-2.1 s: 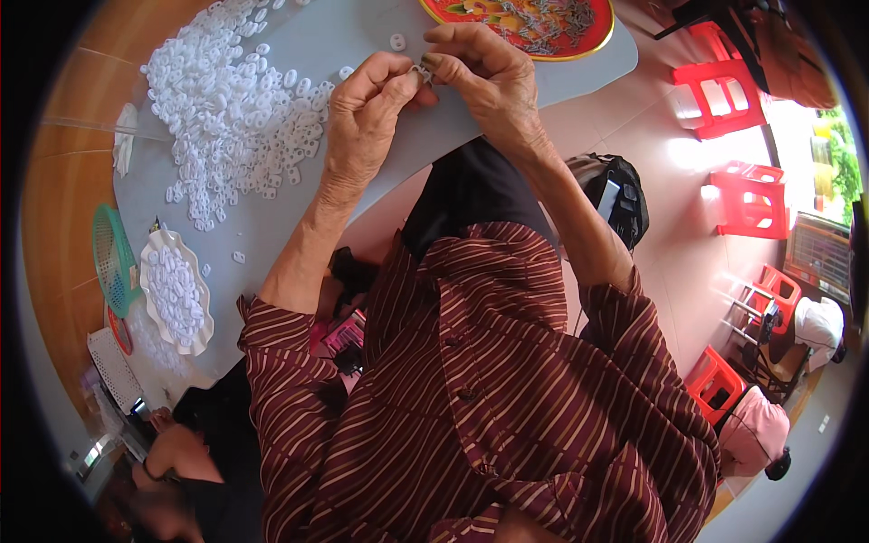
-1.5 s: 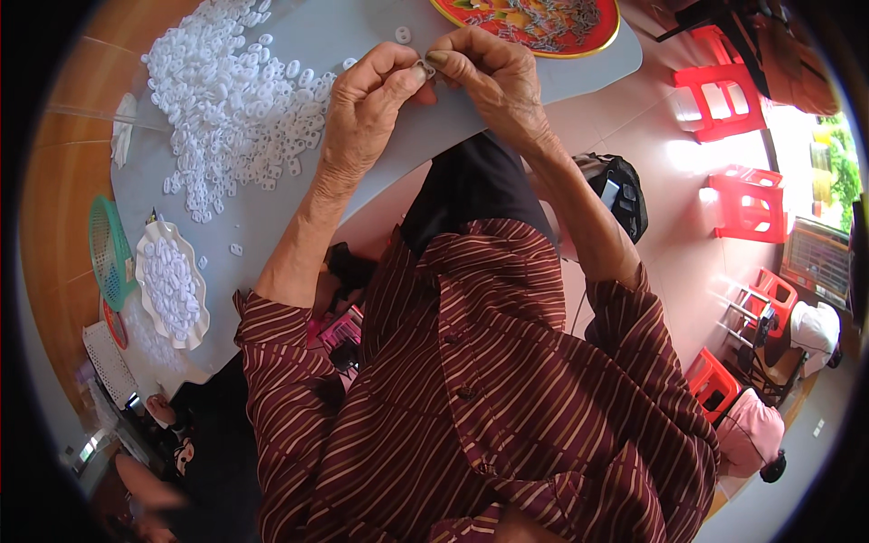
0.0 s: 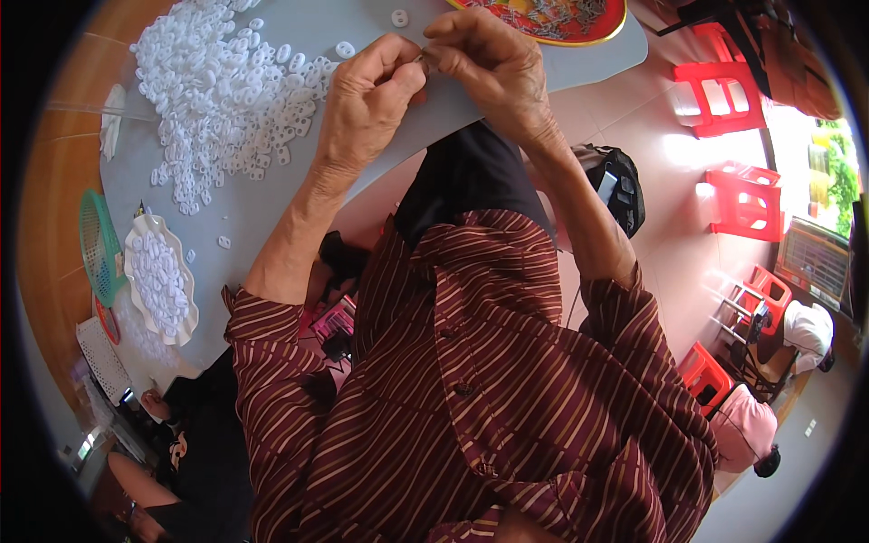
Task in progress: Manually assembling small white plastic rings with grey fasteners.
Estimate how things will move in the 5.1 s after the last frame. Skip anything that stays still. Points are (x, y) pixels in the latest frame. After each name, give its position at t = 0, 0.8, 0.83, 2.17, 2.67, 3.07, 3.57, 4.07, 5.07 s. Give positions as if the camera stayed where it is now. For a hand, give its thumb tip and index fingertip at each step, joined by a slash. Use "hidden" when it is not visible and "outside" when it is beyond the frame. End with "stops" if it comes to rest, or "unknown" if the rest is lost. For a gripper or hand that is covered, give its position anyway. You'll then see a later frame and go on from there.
left hand: (418, 65)/(420, 72) (417, 58)/(424, 61) (418, 59)/(426, 63) (418, 58)/(434, 66) (425, 63)/(427, 65) (423, 59)/(434, 65) (427, 61)/(434, 66) (421, 52)/(429, 55) (420, 54)/(430, 63)
right hand: (433, 52)/(431, 31) (437, 33)/(438, 49) (440, 33)/(438, 49) (443, 41)/(435, 49) (431, 42)/(439, 47) (442, 39)/(441, 50) (439, 44)/(438, 54) (462, 21)/(442, 41) (444, 38)/(435, 46)

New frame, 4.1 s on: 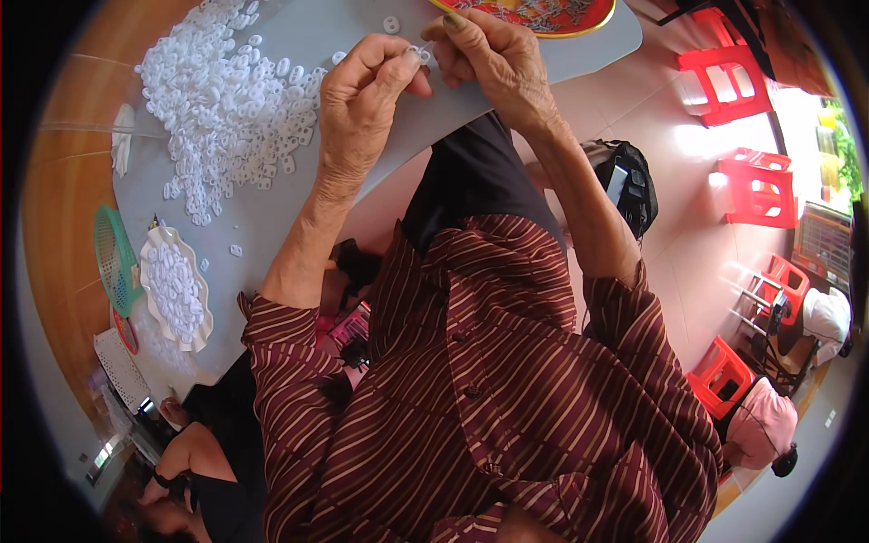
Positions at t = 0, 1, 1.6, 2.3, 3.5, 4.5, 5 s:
white oval plastic ring cap: (338, 57) (338, 57) (338, 57) (338, 57) (338, 57) (392, 14) (498, 191)
left hand: (412, 57)/(421, 59) (412, 58)/(422, 67) (415, 58)/(425, 62) (411, 53)/(426, 58) (410, 56)/(422, 53) (384, 23)/(376, 25) (399, 54)/(405, 51)
right hand: (449, 22)/(433, 44) (432, 41)/(427, 50) (435, 42)/(427, 49) (432, 32)/(424, 45) (429, 44)/(425, 51) (432, 42)/(431, 43) (434, 33)/(432, 37)

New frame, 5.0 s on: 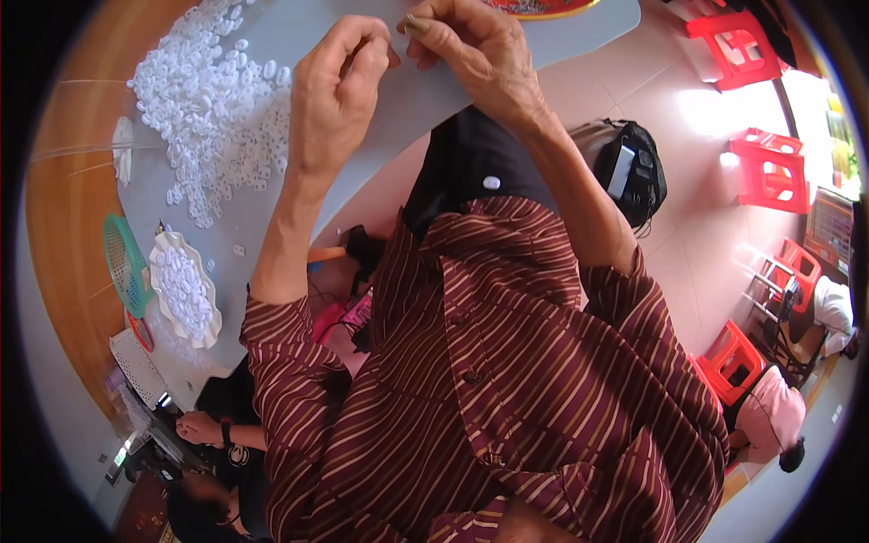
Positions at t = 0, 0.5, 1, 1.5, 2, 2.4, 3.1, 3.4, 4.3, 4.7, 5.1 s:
white oval plastic ring cap: (492, 182) (497, 172) (477, 163) (375, 27) (392, 25) (404, 22) (397, 22) (407, 24) (406, 22) (406, 25) (410, 30)
left hand: (381, 48)/(387, 45) (494, 180)/(495, 161) (473, 158)/(490, 159) (365, 26)/(388, 39) (383, 21)/(389, 36) (397, 15)/(400, 35) (391, 16)/(391, 34) (398, 17)/(397, 34) (395, 15)/(397, 28) (396, 19)/(392, 34) (400, 25)/(396, 40)
right hand: (415, 24)/(415, 27) (408, 22)/(415, 33) (413, 24)/(416, 33) (410, 41)/(404, 36) (412, 41)/(408, 18) (414, 38)/(411, 9) (418, 33)/(414, 9) (421, 33)/(416, 7) (413, 36)/(408, 8) (404, 48)/(400, 16) (403, 52)/(406, 21)

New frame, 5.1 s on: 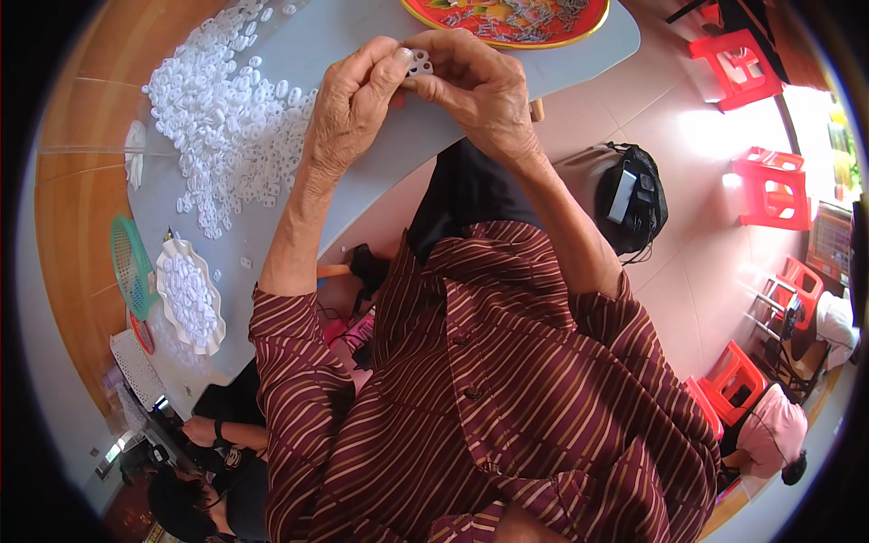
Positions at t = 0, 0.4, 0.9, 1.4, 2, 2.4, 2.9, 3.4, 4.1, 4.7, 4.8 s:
left hand: (408, 52)/(404, 66) (403, 50)/(403, 61) (401, 51)/(397, 62) (405, 54)/(406, 57) (410, 54)/(409, 61) (408, 56)/(412, 70) (407, 57)/(412, 71) (407, 57)/(414, 77) (403, 57)/(410, 86) (405, 54)/(404, 67) (407, 53)/(407, 63)
right hand: (410, 78)/(413, 47) (419, 70)/(412, 44) (407, 85)/(410, 50) (408, 90)/(416, 65) (408, 89)/(424, 65) (410, 87)/(424, 65) (410, 90)/(424, 70) (411, 88)/(425, 69) (411, 89)/(418, 60) (422, 68)/(423, 40) (423, 68)/(423, 37)

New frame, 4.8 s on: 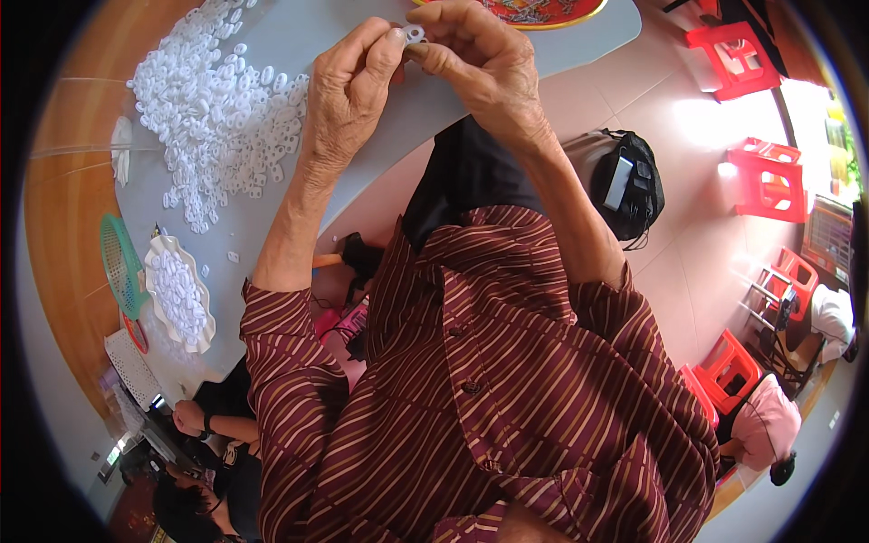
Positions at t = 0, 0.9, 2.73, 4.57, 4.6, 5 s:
left hand: (399, 33)/(400, 44) (387, 31)/(397, 48) (387, 33)/(396, 56) (420, 90)/(415, 115) (420, 90)/(415, 115) (416, 91)/(415, 104)
right hand: (417, 49)/(416, 17) (407, 59)/(404, 26) (410, 57)/(408, 37) (359, 46)/(362, 32) (361, 48)/(362, 33) (368, 48)/(365, 40)

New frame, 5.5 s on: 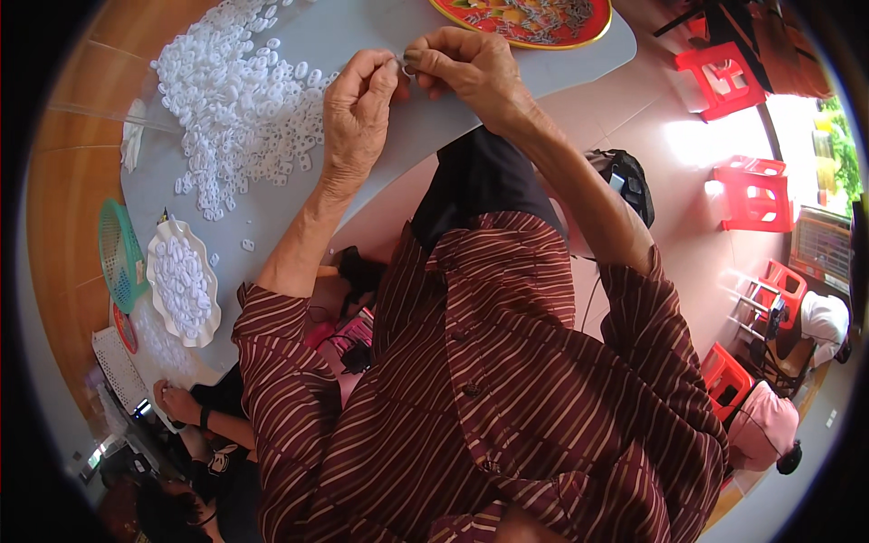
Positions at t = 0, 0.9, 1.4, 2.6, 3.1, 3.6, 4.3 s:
small white plastic two-hole base: (407, 69) (413, 75) (418, 80) (425, 88) (419, 84) (424, 80) (427, 82)
left hand: (396, 64)/(399, 66) (401, 74)/(412, 81) (408, 76)/(418, 85) (412, 81)/(420, 95) (410, 77)/(420, 89) (415, 78)/(422, 85) (419, 81)/(421, 87)
right hand: (414, 52)/(409, 58) outside outside (431, 66)/(424, 69) (435, 68)/(427, 58) (436, 66)/(431, 49) (435, 73)/(428, 68)

